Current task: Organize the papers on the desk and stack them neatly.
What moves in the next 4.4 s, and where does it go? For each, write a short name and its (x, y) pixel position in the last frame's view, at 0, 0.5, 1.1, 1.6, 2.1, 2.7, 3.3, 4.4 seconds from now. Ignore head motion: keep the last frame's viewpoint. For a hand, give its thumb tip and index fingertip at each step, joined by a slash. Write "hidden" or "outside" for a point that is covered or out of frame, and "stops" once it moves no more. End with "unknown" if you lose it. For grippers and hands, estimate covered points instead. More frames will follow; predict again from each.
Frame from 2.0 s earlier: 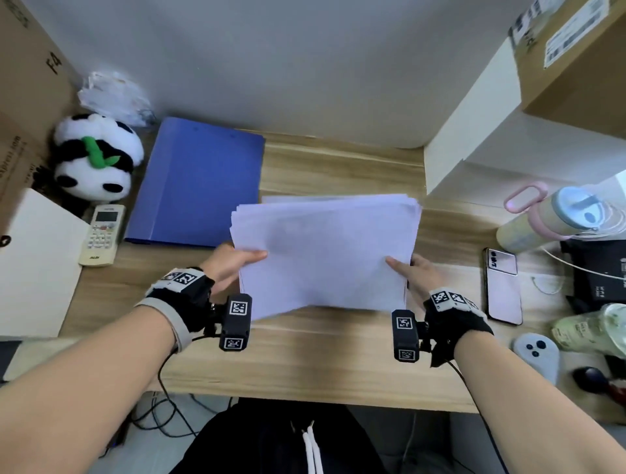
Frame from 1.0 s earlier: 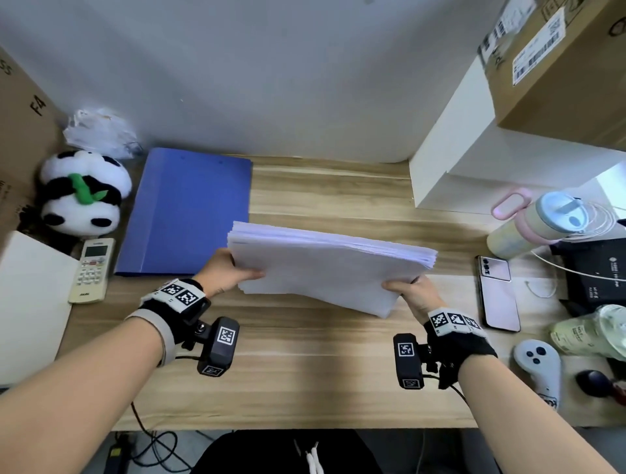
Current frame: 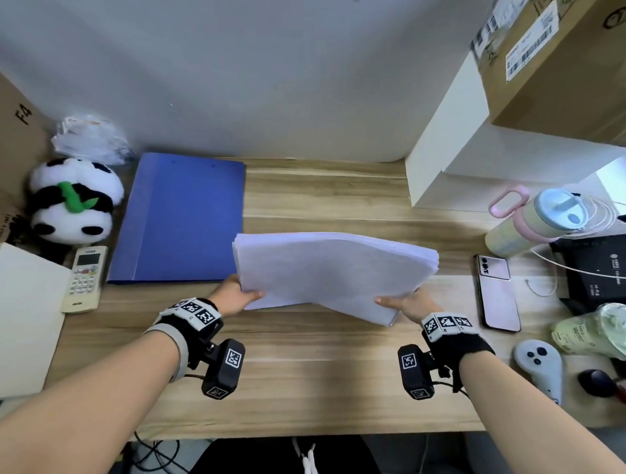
thick stack of white paper: (333, 273) (325, 258) (315, 290) (317, 296) (328, 258) (329, 258) (321, 263) (327, 264)
left hand: (263, 293)/(261, 282) (257, 276)/(267, 270) (252, 303)/(262, 309) (259, 317)/(265, 312) (266, 274)/(260, 255) (276, 267)/(271, 251) (273, 265)/(265, 244) (259, 265)/(257, 268)
right hand: (375, 300)/(388, 285) (386, 259)/(382, 259) (380, 311)/(372, 317) (373, 311)/(377, 309) (370, 276)/(376, 264) (369, 275)/(378, 254) (407, 235)/(393, 245) (249, 257)/(227, 219)

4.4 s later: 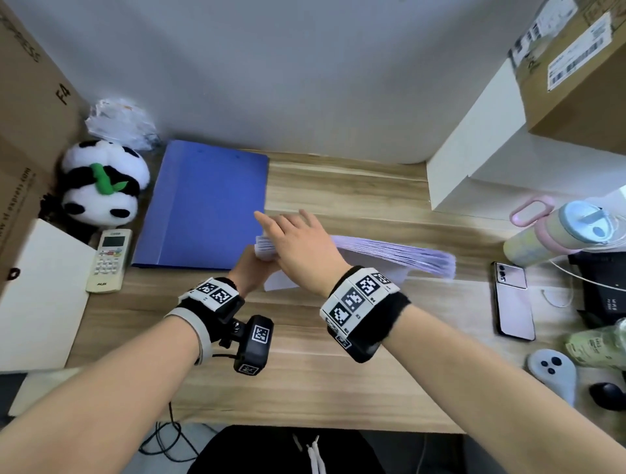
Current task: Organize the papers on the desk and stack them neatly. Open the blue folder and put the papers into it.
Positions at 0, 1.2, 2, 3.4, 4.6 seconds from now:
thick stack of white paper: (356, 260) (394, 275) (437, 239) (436, 306) (436, 306)
left hand: (284, 257)/(283, 261) (345, 267)/(334, 250) (394, 247)/(387, 228) (326, 271)/(334, 269) (176, 225)/(162, 232)
right hand: (279, 248)/(260, 210) (429, 289)/(426, 270) (467, 254)/(467, 243) (420, 266)/(415, 265) (271, 247)/(266, 244)

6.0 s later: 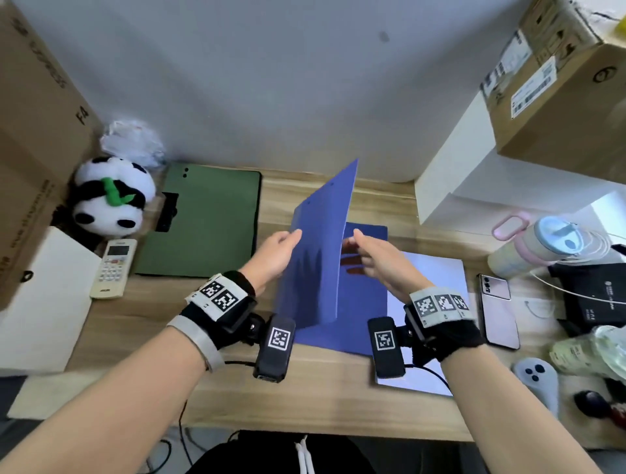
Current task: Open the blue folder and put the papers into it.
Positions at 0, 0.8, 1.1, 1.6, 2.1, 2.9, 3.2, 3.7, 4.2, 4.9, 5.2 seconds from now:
blue folder: (328, 279) (262, 276) stops
left hand: (301, 229)/(302, 234) (159, 261)/(169, 236) (226, 273)/(222, 270) (270, 285)/(263, 288) (280, 283)/(266, 291) (268, 237)/(263, 236) (318, 260)/(322, 261) (378, 313)/(387, 309) (379, 309)/(383, 304) (389, 313)/(392, 300) (384, 316)/(393, 314)
right hand: (354, 232)/(338, 248) (336, 281)/(334, 288) (351, 284)/(350, 287) (367, 278)/(362, 260) (359, 283)/(371, 268) (376, 281)/(376, 272) (425, 309)/(439, 297) (463, 326)/(466, 327) (467, 324)/(473, 325) (464, 327)/(469, 330) (464, 329)/(469, 331)

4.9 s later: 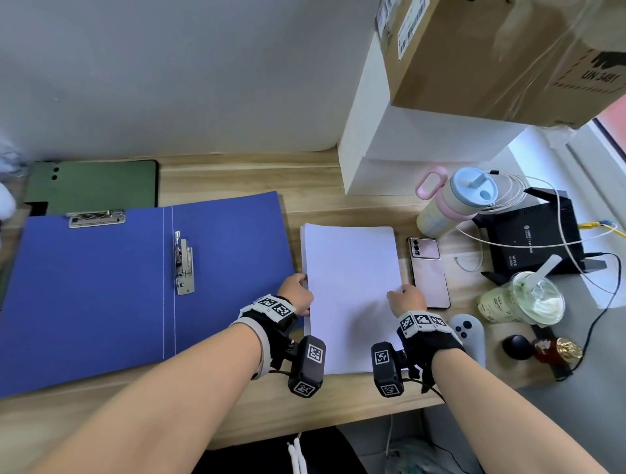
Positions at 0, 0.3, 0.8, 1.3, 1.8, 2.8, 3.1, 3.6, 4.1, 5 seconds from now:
sheaf of white paper: hidden hidden (358, 293) (289, 208) (242, 214) (237, 264) (235, 265) (235, 264) (236, 265) (231, 272)
left hand: (311, 299)/(317, 283) (309, 302)/(317, 298) (317, 298)/(328, 285) (241, 237)/(243, 218) (208, 239)/(208, 229) (150, 274)/(159, 271) (163, 242)/(168, 241) (174, 261)/(171, 262) (186, 286)/(160, 291) (70, 263)/(62, 246)
right hand: (394, 297)/(397, 300) (395, 298)/(397, 301) (394, 296)/(395, 296) (319, 230)/(317, 221) (275, 230)/(274, 221) (272, 255)/(277, 252) (272, 254)/(281, 251) (270, 252)/(281, 251) (270, 254)/(278, 254) (162, 217)/(155, 218)

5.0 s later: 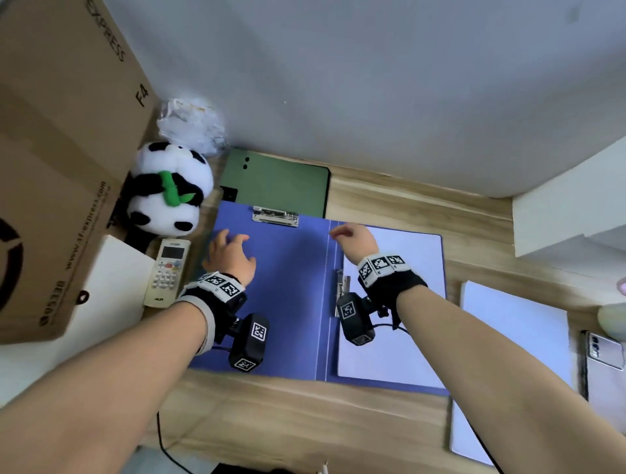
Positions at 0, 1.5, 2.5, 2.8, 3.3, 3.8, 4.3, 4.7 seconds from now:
thick stack of white paper: (515, 366) (515, 366) (515, 366) (515, 366) (515, 366) (515, 366) (508, 381) (519, 386)
left hand: (251, 257)/(244, 237) (270, 257)/(244, 217) (276, 260)/(250, 218) (279, 262)/(251, 219) (278, 262)/(250, 222) (361, 287)/(363, 274) (470, 359)/(467, 353) (473, 375)/(467, 349)
right hand: (339, 236)/(329, 234) (253, 212)/(265, 213) (265, 211)/(278, 211) (258, 212)/(274, 211) (347, 217)/(332, 214) (467, 308)/(450, 300) (579, 398)/(577, 385) (574, 395)/(567, 379)

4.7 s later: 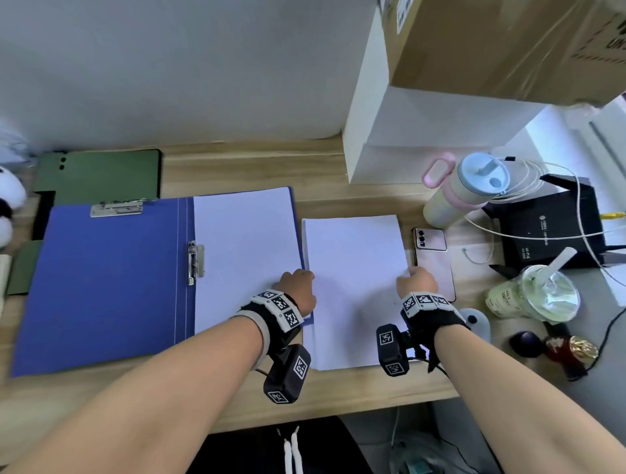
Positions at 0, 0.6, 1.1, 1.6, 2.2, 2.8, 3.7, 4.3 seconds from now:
thick stack of white paper: (357, 289) (359, 290) (360, 277) stops
sheaf of white paper: hidden hidden (371, 283) (375, 270) (346, 220) (119, 177) (106, 259) (113, 286)
left hand: (310, 292)/(311, 273) (317, 283)/(314, 268) (328, 291)/(336, 272) (343, 284)/(329, 264) (312, 249)/(314, 241) (82, 213)/(88, 203) (55, 256)/(68, 253) (59, 264)/(53, 261)
right hand: (407, 282)/(407, 273) (413, 276)/(409, 270) (412, 271)/(409, 268) (425, 266)/(411, 266) (402, 209)/(391, 202) (179, 185)/(167, 184) (150, 237)/(155, 241) (173, 250)/(165, 258)

